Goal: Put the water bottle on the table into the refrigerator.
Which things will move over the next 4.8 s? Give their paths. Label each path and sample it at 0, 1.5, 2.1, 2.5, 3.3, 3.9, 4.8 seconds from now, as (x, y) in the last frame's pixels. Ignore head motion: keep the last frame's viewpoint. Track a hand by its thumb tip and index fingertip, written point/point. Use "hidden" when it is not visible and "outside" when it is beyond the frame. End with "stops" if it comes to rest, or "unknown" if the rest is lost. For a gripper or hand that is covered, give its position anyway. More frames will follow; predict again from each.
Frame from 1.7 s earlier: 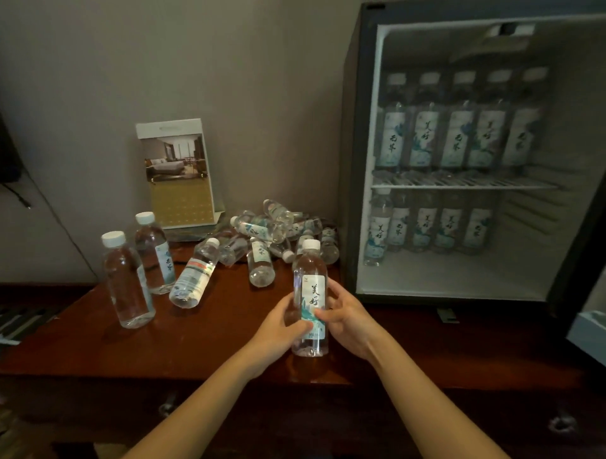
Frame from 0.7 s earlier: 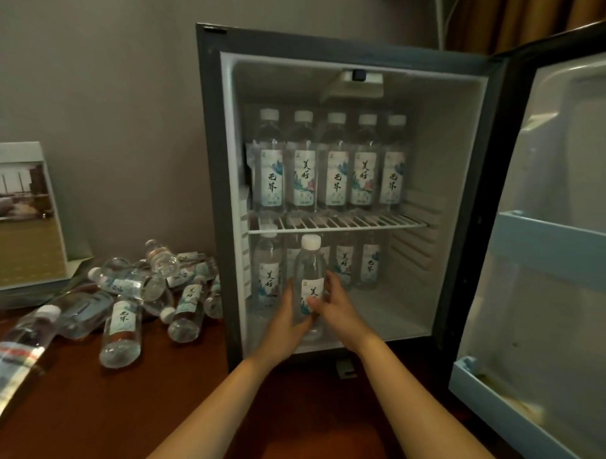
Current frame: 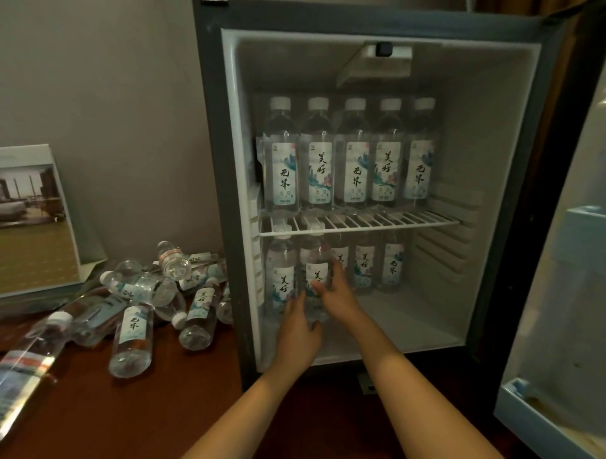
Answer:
clear water bottle with white cap: (26, 371) (43, 366) (70, 377) (91, 372) (221, 379) (362, 293) (347, 272)
left hand: (317, 319)/(303, 282) (11, 392)/outside (38, 438)/(36, 420) outside/(36, 410) (232, 452)/(211, 389) (373, 330)/(359, 296) (342, 316)/(336, 282)
right hand: (312, 281)/(325, 253) (64, 422)/(53, 424) outside/(53, 382) (28, 452)/(88, 369) (204, 436)/(218, 378) (348, 316)/(364, 285) (336, 283)/(347, 261)

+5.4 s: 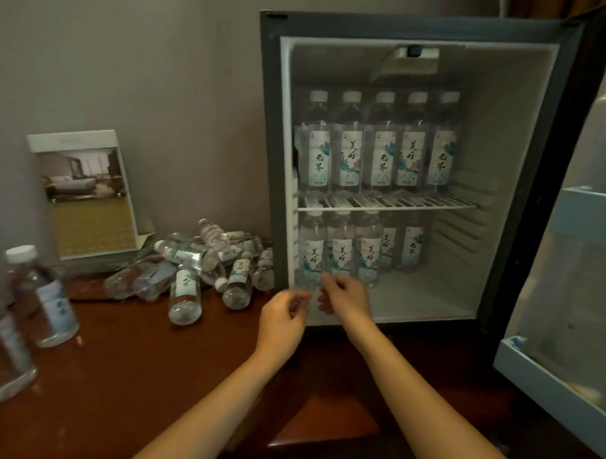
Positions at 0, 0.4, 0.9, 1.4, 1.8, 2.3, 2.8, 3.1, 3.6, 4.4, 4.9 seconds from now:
clear water bottle with white cap: (11, 350) (11, 350) outside (76, 341) (151, 334) (277, 319) (396, 282) (401, 264) (397, 253) stops
left hand: (301, 305)/(312, 295) (107, 330)/(106, 307) (23, 346)/outside (58, 373)/(70, 345) (135, 361)/(141, 341) (272, 352)/(270, 324) (392, 299)/(389, 274) (397, 282)/(396, 262) (391, 288)/(385, 263) (388, 285)/(379, 259) (270, 305)/(280, 302)
right hand: (324, 273)/(318, 287) (193, 312)/(191, 332) (57, 362)/(51, 363) (59, 391)/(66, 341) (133, 378)/(144, 339) (272, 364)/(274, 326) (387, 304)/(395, 277) (394, 285)/(405, 261) (399, 275)/(400, 254) (391, 269)/(405, 250) (291, 290)/(286, 301)

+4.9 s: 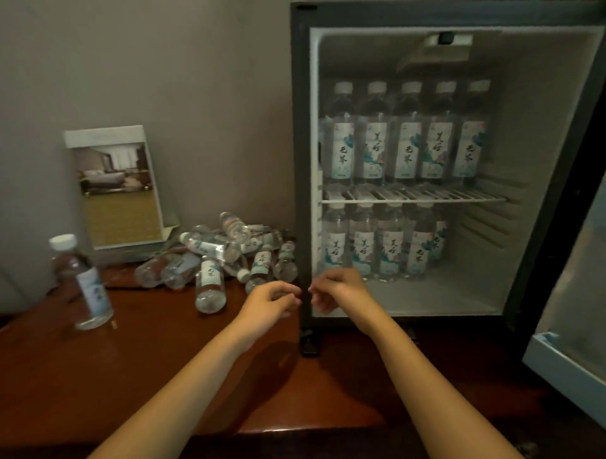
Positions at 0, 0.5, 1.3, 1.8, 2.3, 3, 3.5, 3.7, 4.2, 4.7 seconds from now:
clear water bottle with white cap: (210, 284) (209, 284) (205, 303) (204, 284) (203, 298) (366, 292) (452, 256) (451, 252) (448, 242) (449, 240)
left hand: (293, 296)/(303, 293) (201, 290)/(198, 288) (207, 303)/(205, 304) (207, 319)/(196, 276) (213, 337)/(205, 289) (370, 336)/(363, 282) (459, 286)/(454, 248) (447, 274)/(433, 251) (427, 275)/(430, 244) (409, 283)/(414, 271)
right hand: (314, 281)/(309, 291) (236, 301)/(226, 306) (204, 302)/(208, 289) (204, 300)/(214, 268) (202, 329)/(202, 287) (365, 321)/(367, 288) (453, 272)/(464, 258) (449, 270)/(460, 260) (449, 259)/(447, 246) (443, 276)/(436, 268)

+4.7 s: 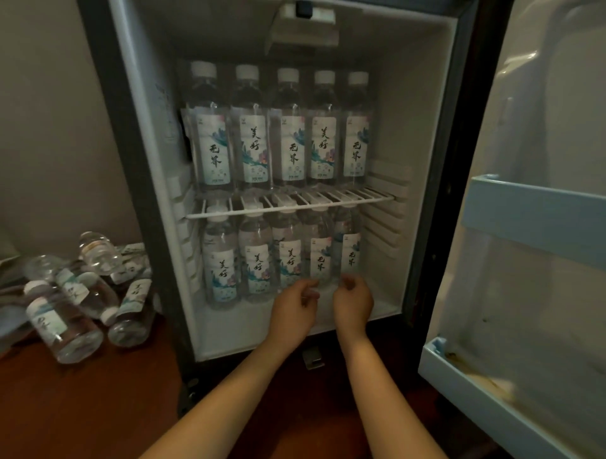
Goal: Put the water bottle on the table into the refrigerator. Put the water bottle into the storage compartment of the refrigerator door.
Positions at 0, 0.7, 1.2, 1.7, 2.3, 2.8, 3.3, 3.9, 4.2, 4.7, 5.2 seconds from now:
clear water bottle with white cap: outside outside outside outside outside (270, 366) outside outside outside outside outside
left hand: (313, 296)/(318, 281) (19, 413)/(33, 395) outside outside outside (281, 439)/(292, 372) outside outside outside outside outside
right hand: (346, 283)/(339, 274) (104, 372)/(86, 380) outside outside outside (246, 423)/(263, 369) (598, 168)/outside outside outside outside outside

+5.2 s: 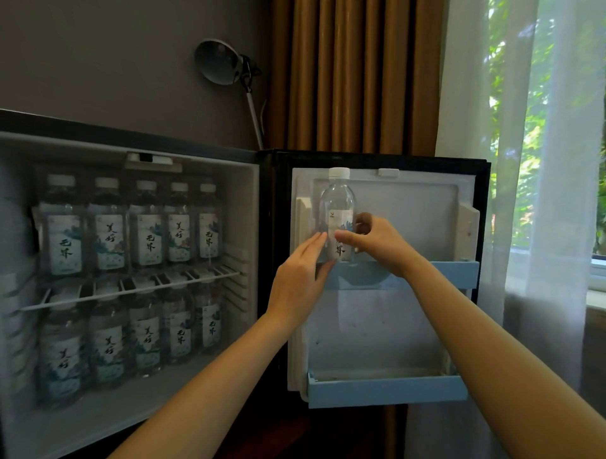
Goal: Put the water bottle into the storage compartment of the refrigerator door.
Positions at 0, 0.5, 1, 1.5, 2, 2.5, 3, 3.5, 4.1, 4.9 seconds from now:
left hand: (333, 261)/(323, 228) (291, 277)/(293, 250) (133, 328)/(145, 314) outside outside outside outside outside outside outside
right hand: (333, 232)/(342, 222) (343, 212)/(356, 205) (200, 281)/(201, 278) outside outside outside outside outside outside outside

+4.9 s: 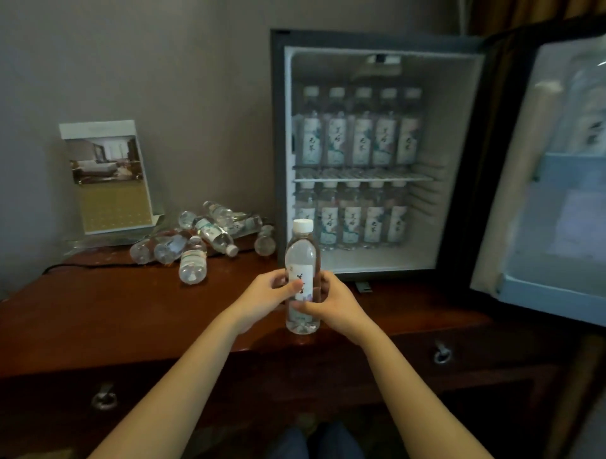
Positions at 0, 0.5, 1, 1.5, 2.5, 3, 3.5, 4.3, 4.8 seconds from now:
clear water bottle with white cap: (303, 277) (575, 154) outside outside outside hidden hidden hidden hidden
clear water bottle with white cap: (193, 260) (193, 260) (193, 260) (193, 260) (193, 260) (193, 260) (195, 252) (222, 233) (215, 247)
left hand: (306, 280)/(310, 272) (569, 171)/(571, 161) outside outside (473, 163)/(503, 158) (242, 244)/(258, 238) (211, 253)/(183, 254) (205, 237)/(220, 241) (215, 243)/(217, 237)
right hand: (291, 303)/(301, 276) (534, 205)/(564, 157) outside outside (583, 137)/(597, 99) (271, 245)/(259, 241) (217, 266)/(212, 264) (217, 239)/(214, 232) (213, 261)/(220, 225)

